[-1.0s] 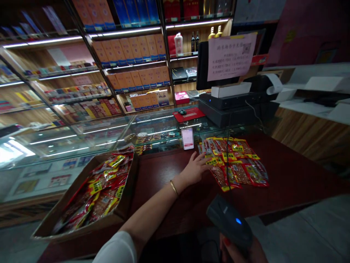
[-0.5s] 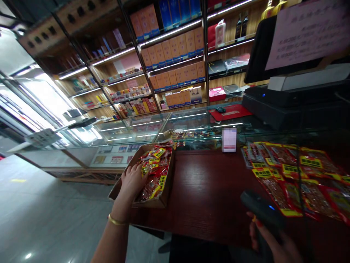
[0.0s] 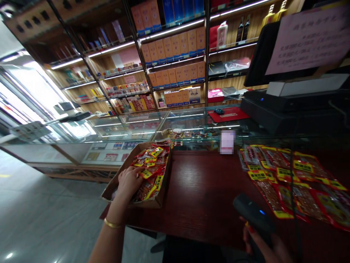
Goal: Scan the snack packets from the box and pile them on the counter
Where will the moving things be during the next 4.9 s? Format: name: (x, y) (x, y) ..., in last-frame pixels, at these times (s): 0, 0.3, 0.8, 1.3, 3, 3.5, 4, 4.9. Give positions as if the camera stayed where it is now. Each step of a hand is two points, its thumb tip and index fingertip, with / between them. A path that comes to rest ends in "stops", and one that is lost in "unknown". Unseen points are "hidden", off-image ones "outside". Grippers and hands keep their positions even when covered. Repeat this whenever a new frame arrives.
black handheld barcode scanner: (254, 215) (254, 215) (251, 213) (253, 213) (251, 226) (278, 244) (267, 226) (248, 201)
yellow-edged brown snack packet: hidden hidden (137, 175) (194, 193) (210, 192) (273, 194) (275, 199) (275, 199)
left hand: (142, 175)/(144, 169) (146, 178)/(150, 174) (140, 170)/(139, 169) (187, 180)/(188, 192) (200, 202)/(207, 191) (261, 181)/(263, 183) (205, 174)/(210, 168) (160, 177)/(161, 172)
right hand: (248, 227)/(242, 230) (247, 224)/(242, 226) (246, 221)/(239, 218) (247, 219)/(240, 216) (250, 240)/(247, 250) outside (255, 236)/(252, 248) (242, 208)/(236, 207)

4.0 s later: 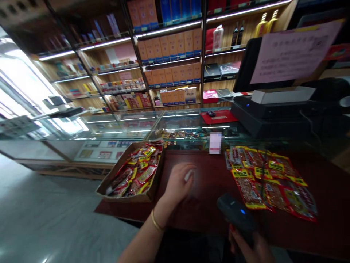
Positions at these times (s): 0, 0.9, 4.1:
black handheld barcode scanner: (237, 215) (225, 195) (217, 215)
red snack packet: hidden (151, 169) (240, 186)
left hand: (190, 173)/(195, 168) (151, 176)/(152, 171) (177, 185)/(180, 175)
right hand: (226, 222)/(225, 233) (220, 201)/(216, 201) (212, 228)/(210, 225)

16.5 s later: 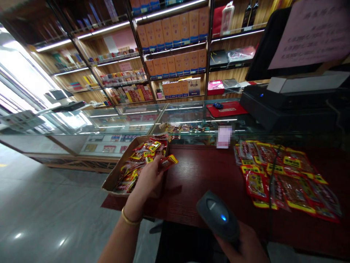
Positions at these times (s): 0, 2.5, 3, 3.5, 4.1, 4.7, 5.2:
black handheld barcode scanner: (219, 218) hidden hidden hidden (243, 221) (236, 215) (243, 216)
yellow-edged orange snack packet: hidden hidden (128, 156) (193, 179) (193, 184) (190, 183) (201, 183)
left hand: (163, 171)/(166, 161) (130, 174)/(129, 175) (123, 161)/(117, 156) (188, 172)/(187, 169) (179, 185)/(190, 184) (180, 187)/(189, 187) (187, 186)/(200, 186)

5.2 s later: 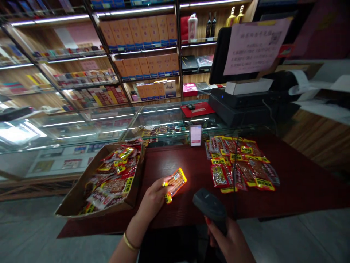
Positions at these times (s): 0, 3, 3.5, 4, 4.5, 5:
black handheld barcode scanner: (211, 207) hidden (214, 205) (206, 210) (203, 207) (200, 202)
small white and red snack packet: hidden hidden (151, 178) (167, 186) (168, 188) (172, 188)
left hand: (161, 191)/(173, 188) (113, 195)/(99, 181) (148, 185)/(151, 182) (162, 196)/(167, 180) (163, 194)/(165, 178) (164, 194)/(167, 178)

